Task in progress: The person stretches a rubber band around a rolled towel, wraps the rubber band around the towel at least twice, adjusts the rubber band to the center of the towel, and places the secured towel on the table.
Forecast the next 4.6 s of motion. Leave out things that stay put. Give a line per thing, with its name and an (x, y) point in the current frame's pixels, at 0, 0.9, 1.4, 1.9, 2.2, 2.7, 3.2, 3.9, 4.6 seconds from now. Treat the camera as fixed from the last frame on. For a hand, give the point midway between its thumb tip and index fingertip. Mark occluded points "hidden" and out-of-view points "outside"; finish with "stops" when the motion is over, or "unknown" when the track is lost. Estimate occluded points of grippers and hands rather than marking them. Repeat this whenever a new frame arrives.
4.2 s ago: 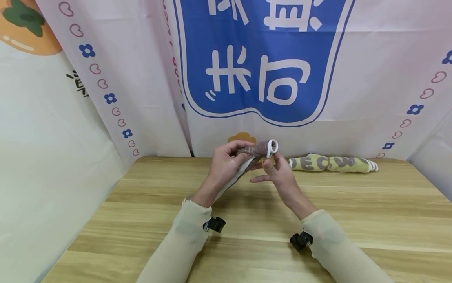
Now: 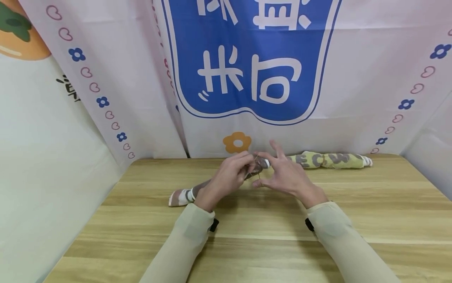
rolled brown towel: (201, 186) (239, 177) (234, 176) (234, 175) (236, 176) (235, 179) (231, 184) (248, 192) (251, 203)
yellow rubber band: (258, 171) (253, 158) (248, 155) (247, 154) (251, 154) (251, 154) (250, 156) (256, 144) (250, 151)
left hand: (243, 168) (238, 162) (233, 157) (233, 154) (237, 154) (238, 154) (239, 153) (243, 147) (242, 150)
right hand: (248, 168) (250, 163) (249, 162) (246, 159) (250, 154) (248, 157) (247, 160) (254, 147) (248, 153)

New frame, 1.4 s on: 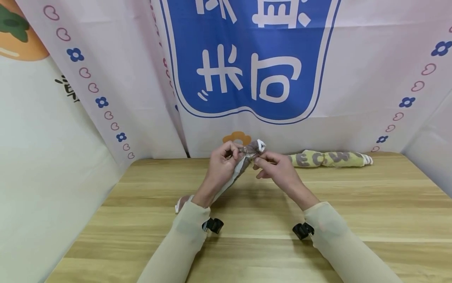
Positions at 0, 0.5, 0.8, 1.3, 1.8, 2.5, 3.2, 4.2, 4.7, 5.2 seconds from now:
rolled brown towel: (234, 175) (234, 175) (236, 175) (235, 179) (231, 183) (248, 192) (251, 203) (251, 205) (250, 203) (257, 204)
yellow rubber band: (248, 154) (247, 154) (251, 153) (251, 154) (250, 155) (256, 143) (250, 151) (253, 158) (250, 155) (253, 158)
left hand: (233, 156) (233, 154) (237, 153) (238, 154) (239, 153) (243, 147) (242, 150) (246, 148) stops
right hand: (249, 161) (246, 159) (250, 153) (248, 156) (247, 159) (254, 146) (248, 153) (250, 165) (247, 159) (249, 163)

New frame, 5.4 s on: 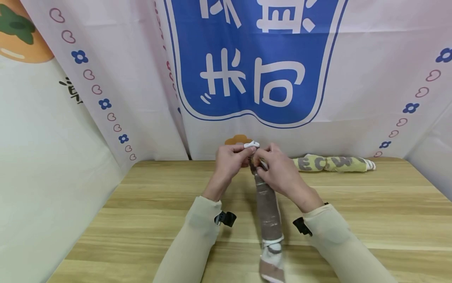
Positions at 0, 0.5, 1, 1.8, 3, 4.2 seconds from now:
yellow rubber band: (254, 161) (259, 157) (259, 158) (252, 162) (258, 156) (262, 153)

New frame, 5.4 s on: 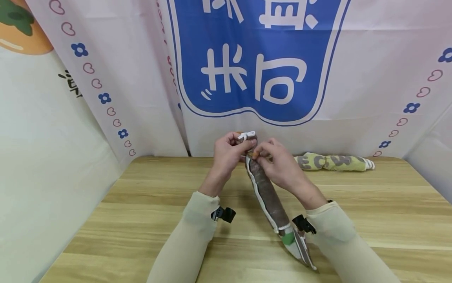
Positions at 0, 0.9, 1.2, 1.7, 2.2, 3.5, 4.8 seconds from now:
rolled brown towel: (268, 197) (269, 194) (270, 193) (272, 186) (277, 183) (277, 192) (270, 185)
yellow rubber band: (255, 155) (257, 149) (257, 151) (252, 151) (259, 146) (253, 151) (252, 155)

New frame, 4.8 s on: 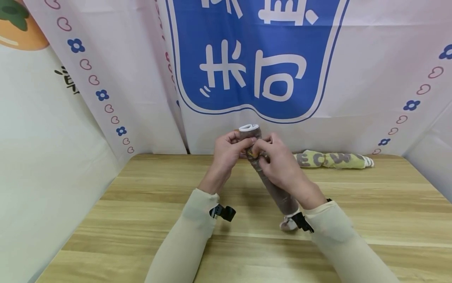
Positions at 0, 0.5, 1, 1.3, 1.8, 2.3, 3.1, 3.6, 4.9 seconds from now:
yellow rubber band: (251, 153) (253, 150) (262, 143) (259, 145) (260, 149) (254, 151) (262, 147) (259, 149) (257, 150)
left hand: (243, 141) (240, 139) (248, 133) (248, 133) (248, 138) (245, 139) (249, 137) (249, 137) (244, 135)
right hand: (252, 157) (246, 158) (258, 149) (252, 151) (253, 155) (250, 156) (256, 153) (254, 154) (252, 154)

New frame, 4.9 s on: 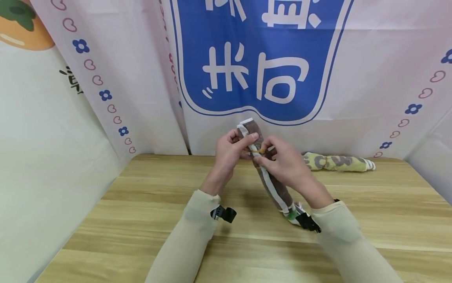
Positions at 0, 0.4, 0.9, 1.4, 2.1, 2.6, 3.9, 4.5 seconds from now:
rolled brown towel: (270, 181) (262, 180) (265, 183) (264, 184) (261, 178) (263, 182) (258, 182) (262, 185)
yellow rubber band: (259, 152) (260, 148) (255, 152) (255, 153) (260, 148) (254, 154) (255, 151) (250, 155)

